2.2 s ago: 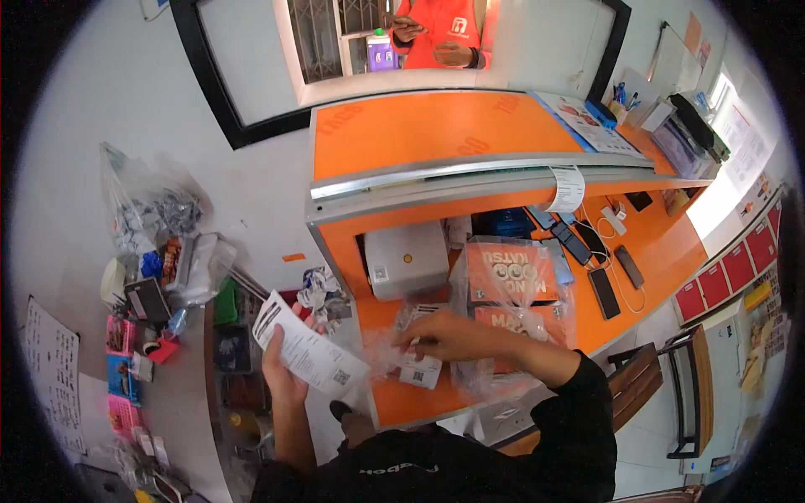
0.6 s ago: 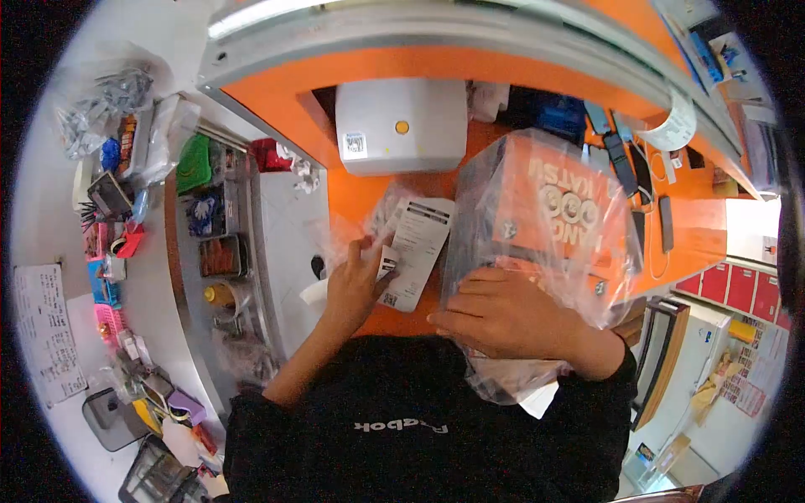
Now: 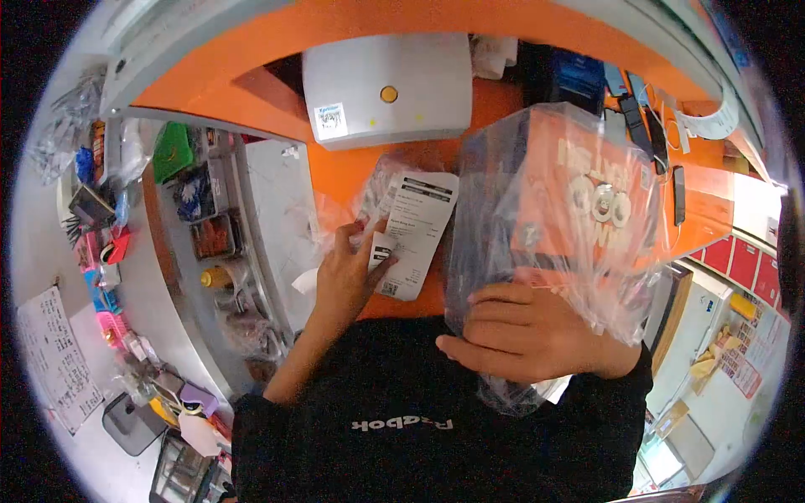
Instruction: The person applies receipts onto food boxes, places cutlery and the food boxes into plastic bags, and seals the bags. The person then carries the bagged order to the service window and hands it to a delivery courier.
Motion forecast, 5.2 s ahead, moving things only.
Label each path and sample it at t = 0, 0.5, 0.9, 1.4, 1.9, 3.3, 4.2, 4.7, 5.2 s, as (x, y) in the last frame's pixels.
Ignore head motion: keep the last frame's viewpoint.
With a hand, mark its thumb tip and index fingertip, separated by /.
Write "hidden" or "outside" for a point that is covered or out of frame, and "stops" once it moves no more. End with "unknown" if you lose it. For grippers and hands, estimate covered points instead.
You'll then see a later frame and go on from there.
long white printed receipt: (379, 253) (381, 254) (379, 262) (271, 304) (179, 341) (137, 319) (138, 311) (139, 312) (123, 321)
short white printed receipt: (713, 118) (724, 119) (757, 222) outside hidden hidden hidden hidden hidden
left hand: (390, 261)/(381, 219) (394, 266)/(380, 226) (394, 272)/(377, 236) (279, 312)/(287, 293) (163, 340)/(172, 324) (129, 325)/(137, 318) (129, 316)/(136, 307) (130, 319)/(138, 311) (117, 329)/(121, 323)
right hand: (485, 362)/(461, 340) (740, 129)/(753, 122) unknown

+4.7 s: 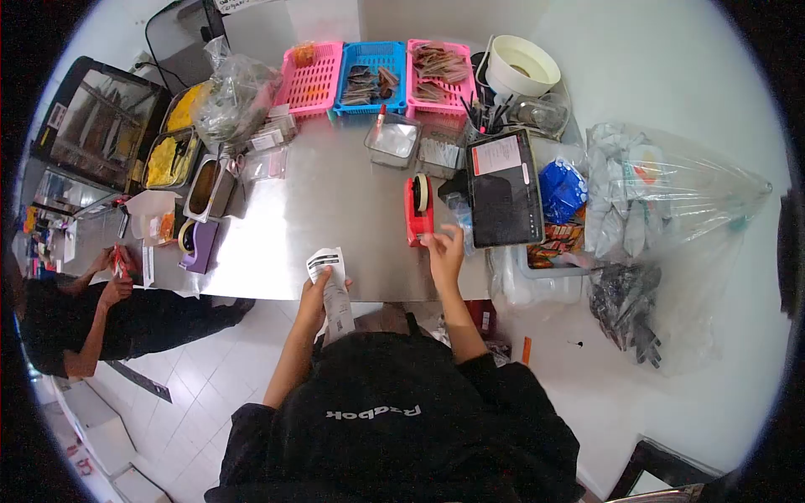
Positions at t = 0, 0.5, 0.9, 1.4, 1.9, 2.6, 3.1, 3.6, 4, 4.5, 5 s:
long white printed receipt: (335, 293) (329, 282) (315, 307) (357, 228) (394, 263) (410, 484) outside outside outside outside outside
left hand: (327, 267)/(334, 269) (316, 258)/(324, 255) (323, 291)/(330, 280) (393, 265)/(418, 251) (400, 274)/(411, 261) (419, 477)/(431, 475) outside outside outside outside outside
right hand: (427, 236)/(441, 228) (417, 250)/(433, 249) (416, 250)/(434, 251) (422, 256)/(437, 256) (440, 283)/(456, 284) (376, 500)/outside outside outside outside outside outside

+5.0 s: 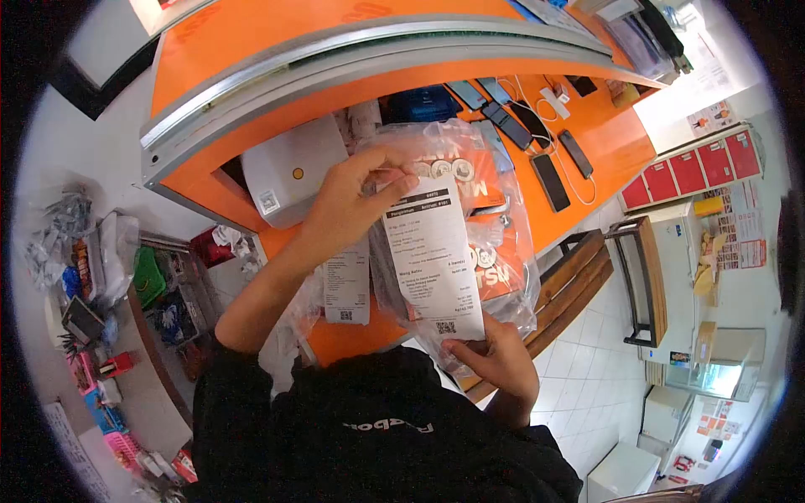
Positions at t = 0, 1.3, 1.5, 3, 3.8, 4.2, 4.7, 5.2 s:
long white printed receipt: (434, 260) (444, 246) (443, 242) (446, 248) (582, 353) (655, 430) hidden hidden
clear plastic bag of food boxes: (463, 239) (463, 239) (463, 239) (444, 232) (482, 342) (536, 389) (487, 476) hidden
left hand: (413, 183)/(409, 174) (422, 179)/(416, 174) (423, 177)/(415, 161) (356, 311)/(345, 301) (409, 318)/(446, 327) (443, 316)/(488, 339) (278, 324)/(437, 378) (66, 218)/(34, 221)
right hand: (448, 346)/(453, 313) (455, 319)/(468, 292) (453, 314)/(468, 286) (428, 159)/(403, 129) unknown

